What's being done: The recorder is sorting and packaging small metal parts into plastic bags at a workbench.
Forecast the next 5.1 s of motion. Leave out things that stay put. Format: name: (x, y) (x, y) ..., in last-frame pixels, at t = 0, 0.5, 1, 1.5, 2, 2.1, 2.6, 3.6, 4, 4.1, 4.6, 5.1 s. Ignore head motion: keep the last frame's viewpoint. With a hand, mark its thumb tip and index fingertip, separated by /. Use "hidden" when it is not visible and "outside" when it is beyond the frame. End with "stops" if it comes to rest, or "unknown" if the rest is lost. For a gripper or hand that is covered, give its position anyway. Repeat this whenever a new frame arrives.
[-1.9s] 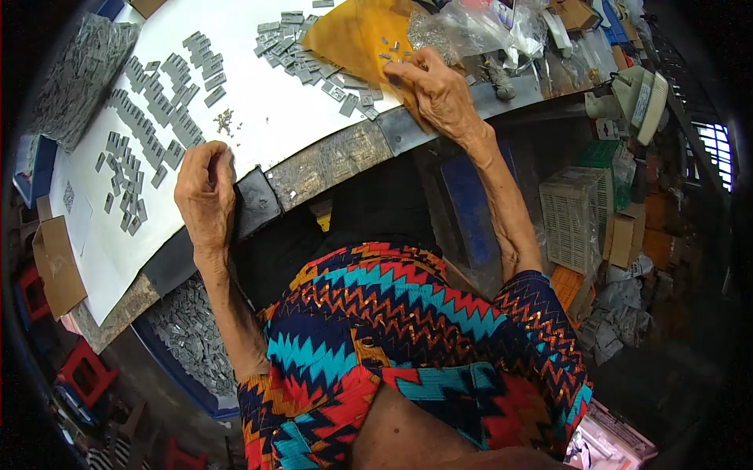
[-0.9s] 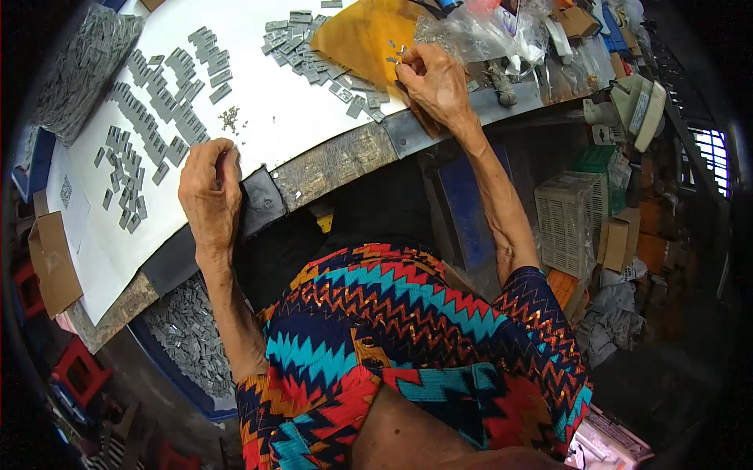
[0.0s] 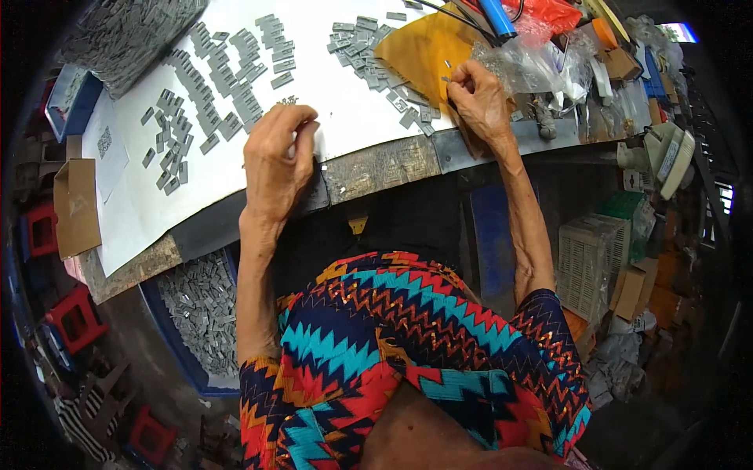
small gray rectangular plate: hidden hidden hidden hidden hidden (362, 96) (382, 119) (385, 137) (383, 140) (386, 139) (382, 132) (378, 135)
tiny silver metal insert: (446, 79) (458, 71) (457, 74) (452, 77) (455, 76) (455, 76) (388, 111) (385, 131) (383, 135) (387, 135) (383, 127) hidden
left hand: (309, 126)/(309, 119) (373, 75)/(365, 65) (365, 88)/(364, 73) (350, 112)/(358, 102) (343, 107)/(360, 85) (346, 103)/(362, 81) (370, 119)/(380, 114) (378, 128)/(384, 118) (377, 129)/(381, 118) (379, 130)/(382, 118) (377, 127)/(380, 120) (368, 142)/(369, 126)
right hand: (454, 82)/(459, 82) (462, 79)/(461, 79) (465, 79)/(461, 81) (457, 78)/(456, 81) (462, 79)/(458, 82) (461, 79)/(457, 80) (401, 112)/(389, 106) (393, 135)/(392, 133) (392, 136)/(390, 137) (393, 136)/(392, 138) (389, 131)/(390, 132) (383, 127)/(382, 129)

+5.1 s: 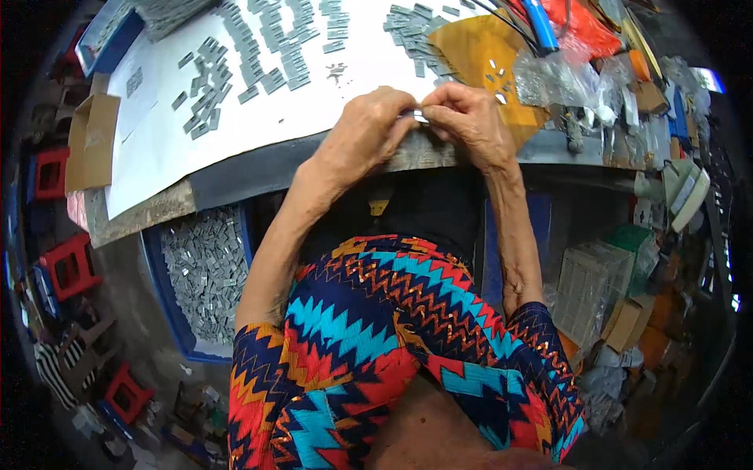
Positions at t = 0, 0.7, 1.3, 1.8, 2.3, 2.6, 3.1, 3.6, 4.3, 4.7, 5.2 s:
small gray rectangular plate: (419, 116) (300, 103) (295, 104) stops
tiny silver metal insert: hidden hidden hidden hidden hidden hidden hidden hidden hidden (496, 78) (457, 105)
left hand: (409, 120)/(413, 106) (292, 111)/(288, 100) (285, 115)/(281, 103) (283, 112)/(280, 93) (402, 73)/(403, 58) (417, 65)/(407, 56) (410, 73)/(404, 58) (401, 82)/(394, 68) (404, 84)/(403, 71) (419, 90)/(423, 82) (422, 105)/(430, 101)
right hand: (424, 109)/(422, 112) (501, 79)/(500, 77) (493, 76)/(499, 77) (496, 78)/(500, 78) (502, 76)/(503, 80) (500, 76)/(502, 80) (486, 78)/(492, 85) (483, 80)/(492, 84) (489, 76)/(493, 82) (506, 81)/(499, 86) (465, 106)/(463, 110)

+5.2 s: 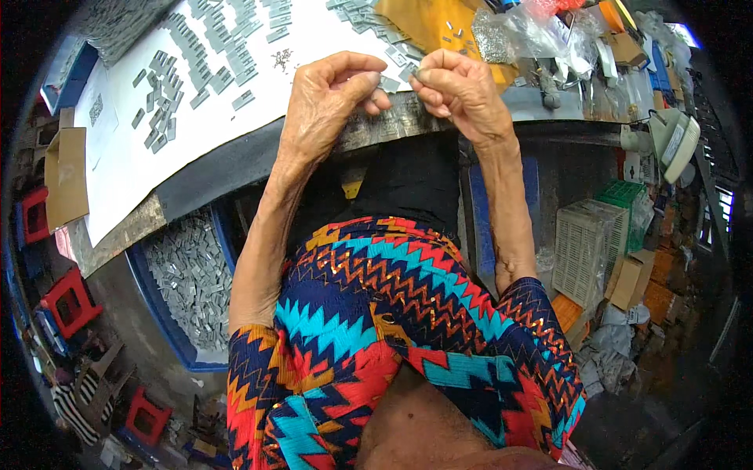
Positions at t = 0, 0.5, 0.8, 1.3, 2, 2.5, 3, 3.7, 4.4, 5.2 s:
small gray rectangular plate: (387, 83) (388, 80) (392, 83) (389, 83) (390, 92) (384, 94) (381, 91) (377, 87) (337, 40) outside
tiny silver metal insert: (414, 72) (398, 82) (396, 82) hidden hidden hidden hidden hidden hidden hidden
left hand: (375, 76)/(385, 71) (377, 74)/(383, 64) (388, 76)/(394, 70) (378, 75)/(391, 70) (374, 83)/(385, 76) (375, 82)/(385, 76) (373, 82)/(384, 78) (369, 85)/(378, 82) (336, 48)/(333, 37) outside
right hand: (423, 71)/(422, 75) (408, 83)/(403, 76) (406, 82)/(402, 74) (408, 77)/(401, 73) (402, 87)/(400, 83) (397, 89)/(392, 85) (395, 90)/(391, 88) (392, 85)/(389, 88) (386, 61)/(380, 62) (460, 67)/(451, 63)

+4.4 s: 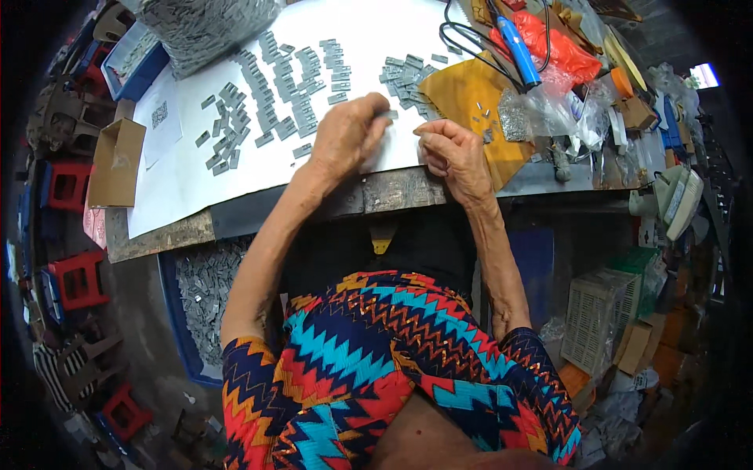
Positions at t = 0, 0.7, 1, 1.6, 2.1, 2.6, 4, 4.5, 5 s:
small gray rectangular plate: (389, 115) (353, 46) (354, 46) (355, 46) hidden hidden (361, 49) stops
small gray rectangular plate: hidden hidden hidden hidden hidden (395, 59) (437, 146) (434, 155) (418, 156)
tiny silver metal insert: hidden hidden hidden hidden hidden (478, 98) (444, 145) stops
left hand: (385, 119)/(384, 108) (350, 47)/(348, 42) (349, 48)/(348, 42) (355, 48)/(356, 42) (390, 62)/(387, 56) (395, 61)/(392, 59) (433, 147)/(443, 141) (425, 151)/(440, 146) (418, 153)/(431, 140)
right hand: (425, 136)/(420, 136) (484, 144)/(478, 140) (497, 118)/(495, 116) (481, 104)/(484, 110) (477, 102)/(482, 105) (482, 102)/(483, 107) (452, 147)/(445, 141) stops

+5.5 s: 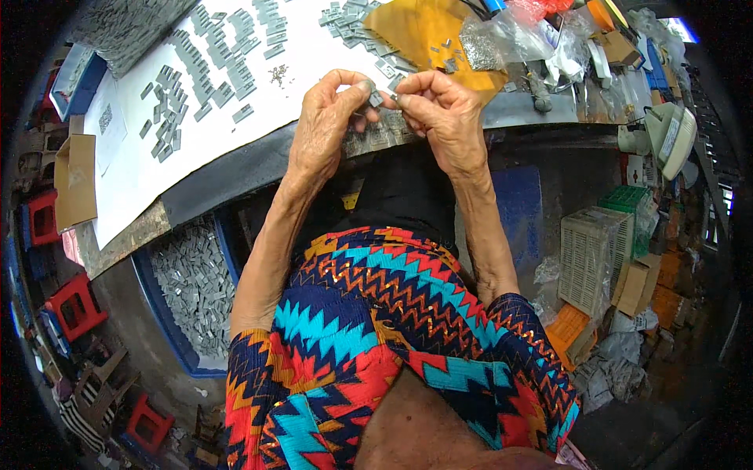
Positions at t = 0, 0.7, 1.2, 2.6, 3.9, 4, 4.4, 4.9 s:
small gray rectangular plate: (375, 98) (387, 105) (389, 108) (377, 72) outside outside outside hidden
left hand: (368, 84)/(374, 88) (370, 92)/(371, 99) (375, 99)/(371, 104) (366, 84)/(363, 69) (295, 9)/(291, 5) (295, 8)/(292, 6) (288, 7)/(285, 1) (307, 2)/outside
right hand: (401, 96)/(400, 92) (395, 103)/(396, 98) (397, 108)/(399, 101) (400, 67)/(396, 68) (462, 44)/(460, 47) (462, 46)/(464, 47) (456, 44)/(457, 41) (453, 45)/(459, 45)

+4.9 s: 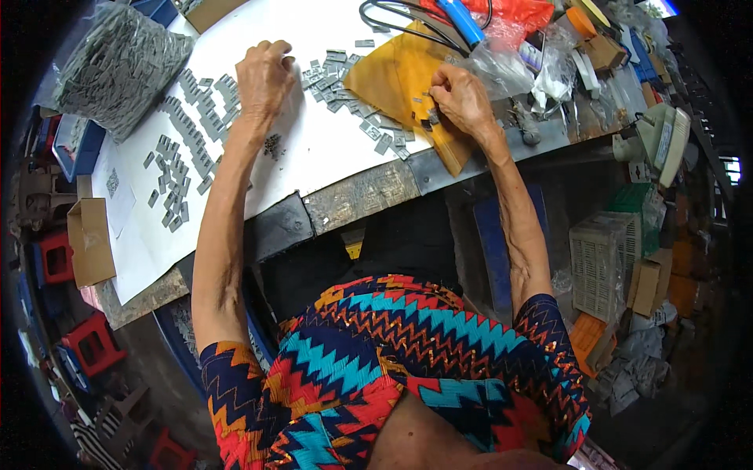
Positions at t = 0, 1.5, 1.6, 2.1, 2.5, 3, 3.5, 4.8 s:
small gray rectangular plate: hidden (382, 84) (381, 106) (372, 130) (366, 135) (360, 144) (371, 151) (366, 165)
tiny silver metal insert: hidden (417, 92) (401, 101) (379, 116) (371, 118) (376, 130) (376, 146) hidden
left hand: (287, 59)/(289, 51) (382, 73)/(381, 73) (375, 94)/(377, 93) (361, 123)/(365, 118) (354, 130)/(356, 120) (349, 135)/(353, 128) (367, 160)/(371, 133) (351, 167)/(359, 166)
right hand: (435, 85)/(441, 84) (421, 88)/(418, 82) (405, 97)/(402, 90) (387, 121)/(391, 108) (379, 125)/(381, 121) (387, 128)/(386, 125) (384, 152)/(380, 147) (385, 163)/(375, 156)

